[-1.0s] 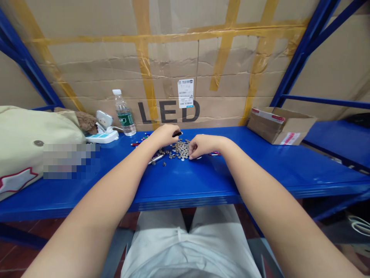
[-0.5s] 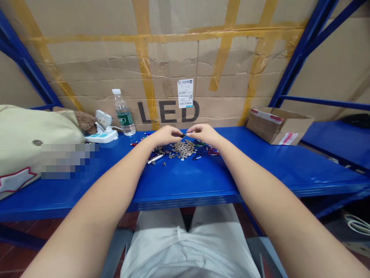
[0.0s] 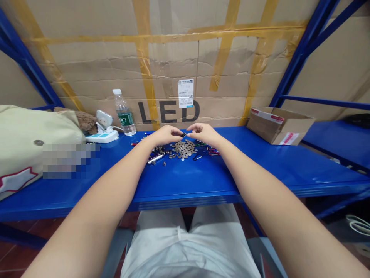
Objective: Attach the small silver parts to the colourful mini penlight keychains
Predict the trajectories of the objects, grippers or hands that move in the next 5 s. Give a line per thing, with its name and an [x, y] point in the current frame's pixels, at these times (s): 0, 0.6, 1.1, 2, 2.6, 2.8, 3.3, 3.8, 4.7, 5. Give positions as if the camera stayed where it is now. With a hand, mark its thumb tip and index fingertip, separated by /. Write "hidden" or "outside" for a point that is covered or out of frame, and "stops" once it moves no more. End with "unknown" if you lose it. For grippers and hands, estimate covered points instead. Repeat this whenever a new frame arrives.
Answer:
right hand: [188, 135]/[187, 132] [179, 156]/[176, 155] [182, 156]/[180, 157] [186, 135]/[186, 134] [188, 149]/[186, 149] [186, 158]/[184, 158] [184, 159]/[182, 161] [185, 159]/[185, 159] [185, 153]/[185, 154] [185, 158]/[183, 158]

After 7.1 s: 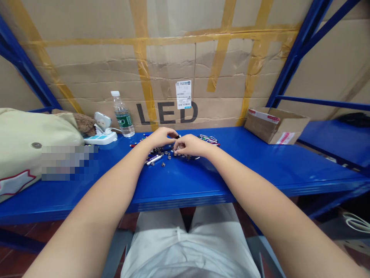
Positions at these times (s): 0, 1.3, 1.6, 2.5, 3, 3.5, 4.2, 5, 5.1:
small silver end cap: [175, 153] [184, 137] [184, 137] [182, 140] [187, 137] stops
left hand: [176, 141]/[179, 138] [179, 141]/[181, 139] [180, 142]/[181, 139] [178, 141]/[180, 138] [182, 141]/[186, 139] [182, 141]/[186, 138] [182, 140]/[185, 138] [185, 138]/[181, 144] [186, 138]/[181, 145]
right hand: [177, 153]/[175, 153] [185, 136]/[185, 136] [185, 138]/[184, 138] [184, 146]/[182, 147] [189, 140]/[189, 138] [188, 138]/[186, 135] [192, 139]/[188, 141] stops

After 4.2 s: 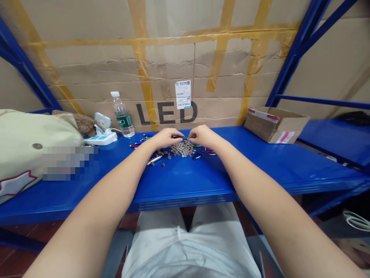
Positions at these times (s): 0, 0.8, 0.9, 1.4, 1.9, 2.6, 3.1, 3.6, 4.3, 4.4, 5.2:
black mini penlight: [181, 137] [181, 137] [180, 138] [182, 135] [180, 130] [180, 130] [182, 130] stops
small silver end cap: [187, 138] [186, 138] [186, 138] [187, 137] [184, 130] [186, 130] [187, 129] [188, 132] stops
left hand: [182, 140]/[185, 138] [185, 138]/[181, 144] [186, 138]/[181, 145] [184, 138]/[187, 136] [183, 131]/[184, 130] [185, 132]/[187, 128] [186, 133]/[187, 133] [187, 135]/[189, 132] [189, 137]/[190, 134] [189, 137]/[190, 135] [186, 135]/[188, 132]
right hand: [192, 139]/[188, 141] [191, 140]/[189, 142] [191, 139]/[189, 141] [188, 138]/[189, 141] [186, 130]/[190, 136] [189, 125]/[190, 133] [188, 126]/[192, 133] [189, 128]/[192, 136] [190, 128]/[193, 138] [188, 126]/[193, 138] [189, 134]/[194, 136]

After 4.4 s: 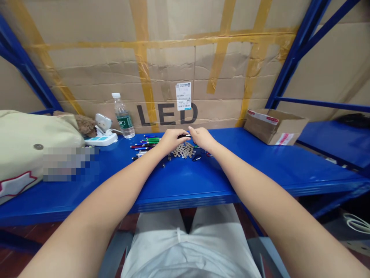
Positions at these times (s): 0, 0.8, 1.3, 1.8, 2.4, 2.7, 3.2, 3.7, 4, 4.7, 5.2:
black mini penlight: [183, 136] [184, 134] [184, 134] [181, 132] [179, 130] [178, 130] [181, 133] [179, 132] [179, 132] [180, 133] [176, 130]
small silver end cap: [188, 135] [188, 134] [188, 134] [186, 132] [184, 129] [184, 130] [185, 133] [183, 131] [184, 132] [186, 133] [181, 128]
left hand: [189, 139]/[190, 136] [186, 136]/[188, 133] [186, 136]/[187, 134] [185, 134]/[187, 131] [185, 132]/[185, 129] [185, 133]/[185, 130] [184, 135]/[186, 132] [183, 134]/[184, 132] [185, 134]/[185, 132] [184, 135]/[184, 132] [182, 131]/[182, 129]
right hand: [189, 127]/[193, 139] [189, 135]/[194, 137] [188, 135]/[192, 139] [187, 128]/[191, 136] [189, 126]/[190, 133] [189, 129]/[188, 130] [188, 132]/[193, 136] [187, 135]/[187, 134] [189, 133]/[188, 133] [187, 133]/[191, 136] [192, 145]/[196, 144]

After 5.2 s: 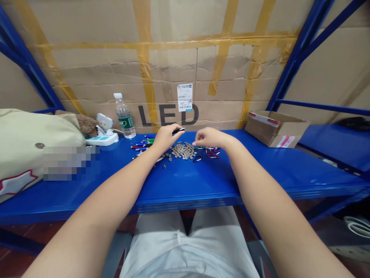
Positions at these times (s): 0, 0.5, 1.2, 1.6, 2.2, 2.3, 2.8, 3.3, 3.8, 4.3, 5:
small silver end cap: [183, 129] [189, 133] hidden hidden hidden hidden hidden hidden hidden hidden hidden
small carabiner keychain clip: hidden [198, 147] [194, 135] [191, 135] [188, 134] [188, 133] [188, 134] [186, 133] [188, 133] [187, 134] [184, 133]
left hand: [184, 132]/[183, 130] [190, 138]/[189, 138] [185, 131]/[185, 132] [189, 132]/[185, 137] [186, 133]/[179, 137] [185, 133]/[178, 136] [185, 138]/[183, 140] [188, 140]/[189, 141] [187, 137]/[186, 134] [184, 137]/[182, 134] [175, 135]/[177, 134]
right hand: [193, 146]/[197, 145] [196, 147]/[199, 149] [192, 130]/[193, 130] [187, 134]/[190, 131] [187, 137]/[187, 135] [187, 137]/[188, 139] [188, 136]/[190, 141] [187, 135]/[189, 139] [188, 134]/[190, 138] [189, 135]/[191, 140] [198, 136]/[196, 137]

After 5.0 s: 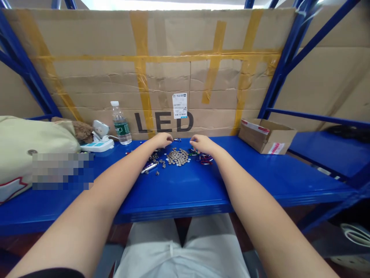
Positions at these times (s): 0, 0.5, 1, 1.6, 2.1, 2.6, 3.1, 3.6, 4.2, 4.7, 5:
silver mini penlight: hidden [155, 146] [156, 146] [157, 138] [176, 143] [174, 145] stops
left hand: [170, 142]/[172, 141] [156, 147]/[156, 147] [157, 149]/[157, 147] [161, 140]/[161, 138] [180, 146]/[180, 147] [178, 147]/[180, 145] [176, 146]/[177, 145] [178, 148]/[179, 147] stops
right hand: [191, 143]/[190, 144] [191, 150]/[190, 150] [185, 163]/[182, 162] [183, 166]/[183, 166] [181, 142]/[181, 142] [182, 146]/[179, 145] [187, 164]/[185, 163] [182, 144]/[183, 145] [184, 158]/[182, 158] [184, 163]/[183, 165] [185, 162]/[184, 163]

